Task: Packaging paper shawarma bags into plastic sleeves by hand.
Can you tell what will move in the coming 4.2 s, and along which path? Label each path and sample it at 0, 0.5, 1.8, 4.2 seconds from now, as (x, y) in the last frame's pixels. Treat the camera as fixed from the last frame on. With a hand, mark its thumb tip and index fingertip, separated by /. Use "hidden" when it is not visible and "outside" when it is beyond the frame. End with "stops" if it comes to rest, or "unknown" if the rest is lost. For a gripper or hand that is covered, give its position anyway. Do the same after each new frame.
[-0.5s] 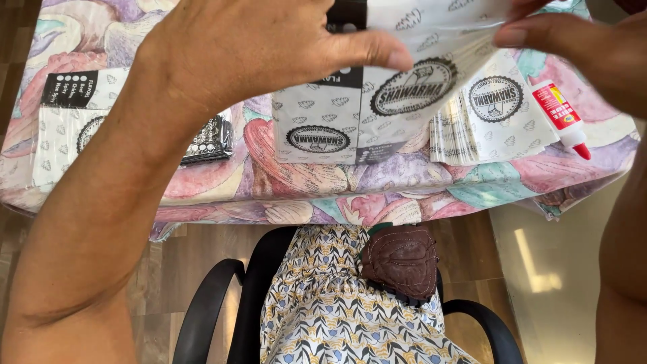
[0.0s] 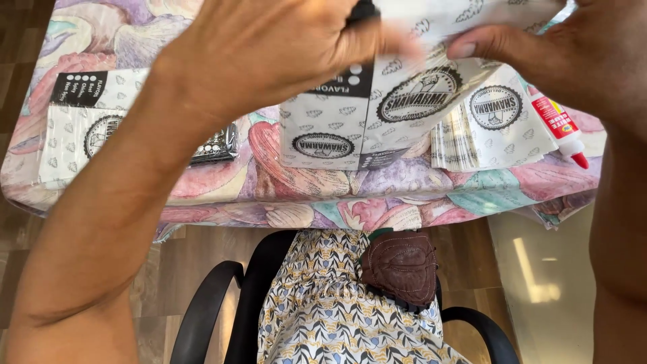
plastic-sleeved pack of shawarma bags: hidden (381, 73) (395, 68) outside

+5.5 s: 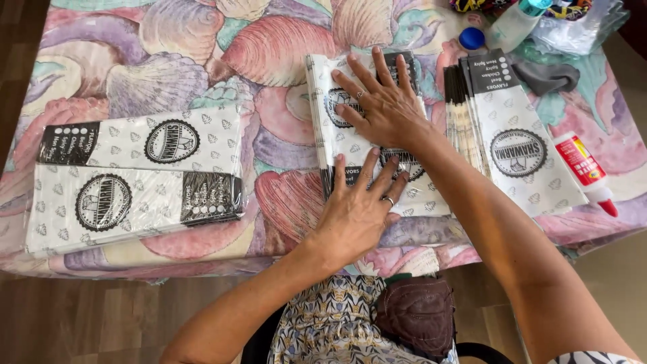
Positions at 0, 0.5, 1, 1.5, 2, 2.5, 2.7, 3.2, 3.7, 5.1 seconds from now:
plastic-sleeved pack of shawarma bags: (374, 136) (376, 132) (376, 131) (378, 135) (374, 132) (377, 128) (380, 125) (383, 132) (386, 136) (403, 133)
loose stack of paper shawarma bags: (511, 136) (511, 136) (511, 136) (511, 136) (511, 136) (511, 136) (511, 136) (511, 136) (511, 136) (496, 136)
left hand: (397, 216)/(406, 172) (386, 164)/(370, 108) (378, 178)/(352, 120) (370, 220)/(372, 213) (394, 220)/(401, 196) (397, 208)/(400, 192) (396, 210)/(401, 195) (364, 221)/(388, 203) (377, 236)/(326, 147) (384, 221)/(356, 151)
right hand: (337, 105)/(334, 66) (387, 108)/(410, 59) (383, 134)/(404, 81) (418, 223)/(422, 200) (419, 210)/(427, 203) (454, 214)/(449, 210) (465, 228)/(461, 232) (420, 226)/(415, 190) (516, 156)/(540, 128) (481, 129)/(511, 124)

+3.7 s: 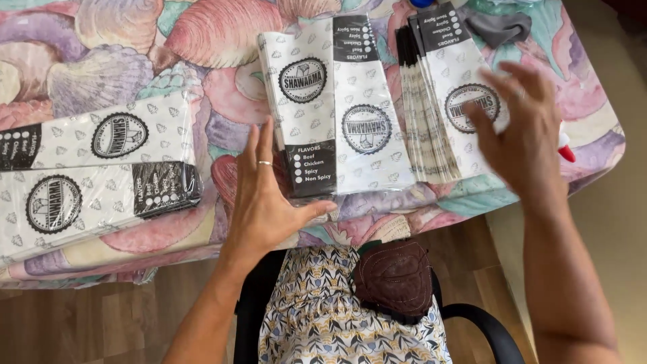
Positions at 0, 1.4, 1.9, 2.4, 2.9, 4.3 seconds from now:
plastic-sleeved pack of shawarma bags: (335, 106) (356, 103) (359, 102) (359, 102) (359, 102) (361, 108)
loose stack of paper shawarma bags: (455, 96) (448, 94) (493, 70) (578, 44) (601, 45) (444, 97)
left hand: (335, 207)/(268, 122) (344, 193)/(306, 125) (363, 167)/(297, 81) (530, 84)/(527, 13) (542, 78)/(540, 51) (339, 123)/(296, 101)
right hand: (463, 111)/(483, 79) (432, 89)/(462, 81) (490, 56)/(509, 30) (525, 86)/(563, 32) (539, 73)/(584, 42) (449, 102)/(453, 75)

